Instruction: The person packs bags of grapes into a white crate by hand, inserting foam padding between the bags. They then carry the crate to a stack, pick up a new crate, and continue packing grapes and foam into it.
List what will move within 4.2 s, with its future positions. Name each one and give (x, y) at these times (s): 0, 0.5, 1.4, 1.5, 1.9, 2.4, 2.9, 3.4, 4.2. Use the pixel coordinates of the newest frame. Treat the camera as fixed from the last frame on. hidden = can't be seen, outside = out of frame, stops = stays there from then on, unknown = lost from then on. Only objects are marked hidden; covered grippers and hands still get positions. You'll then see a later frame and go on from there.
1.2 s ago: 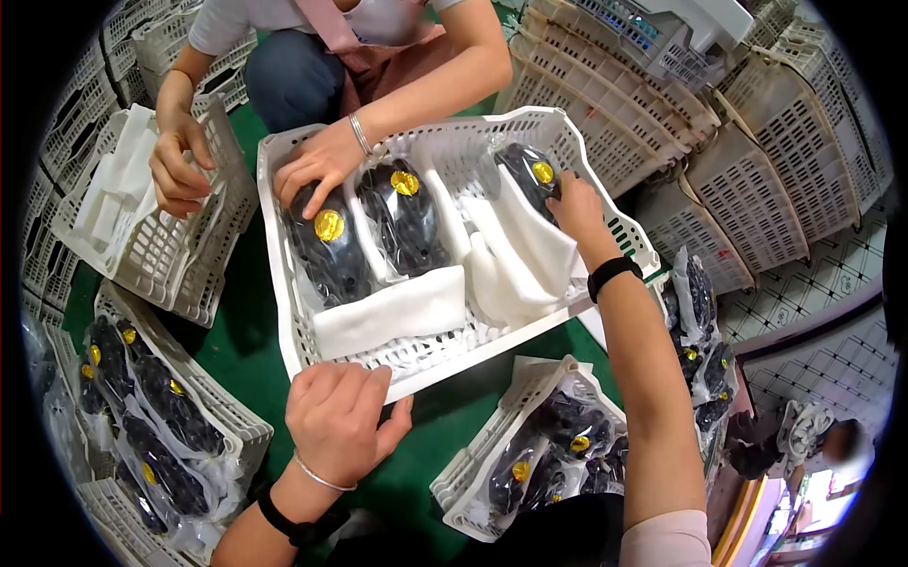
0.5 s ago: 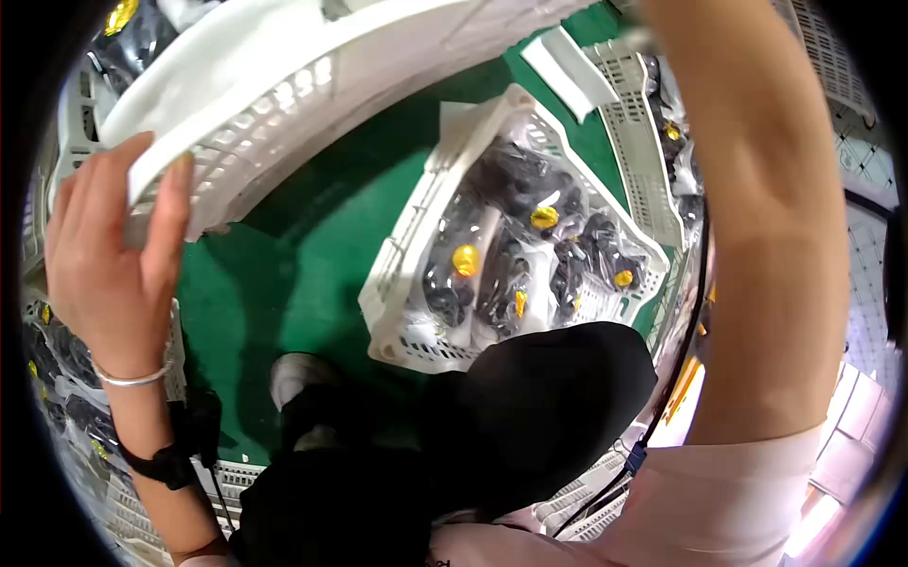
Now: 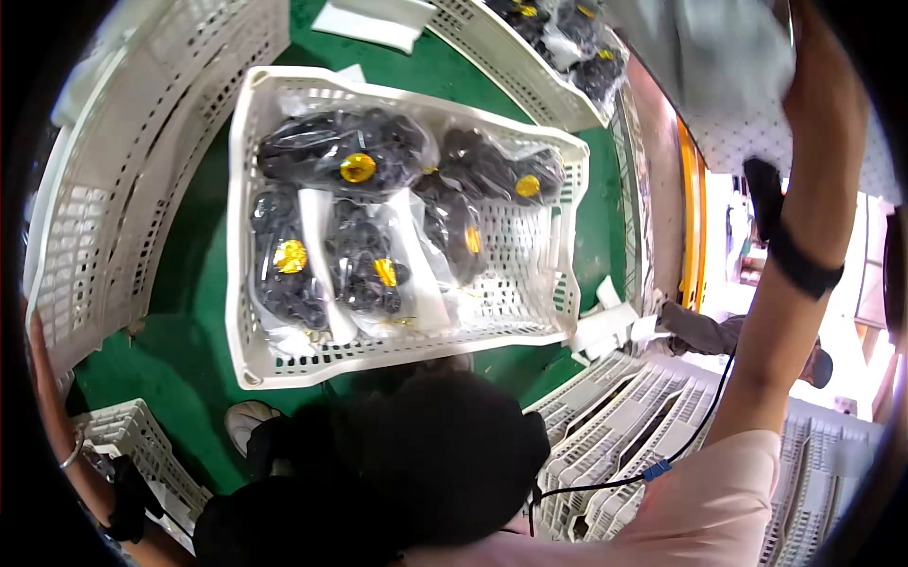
clear bag of dark grapes with gold sticker: (717, 60) (536, 258) (517, 257) (517, 257) (569, 256) (576, 274) (544, 274) (517, 251) (598, 245)
white foam padding sheet: (603, 329) (603, 329) (603, 329) (603, 329) (603, 329) (603, 329) (664, 294) (619, 265) hidden

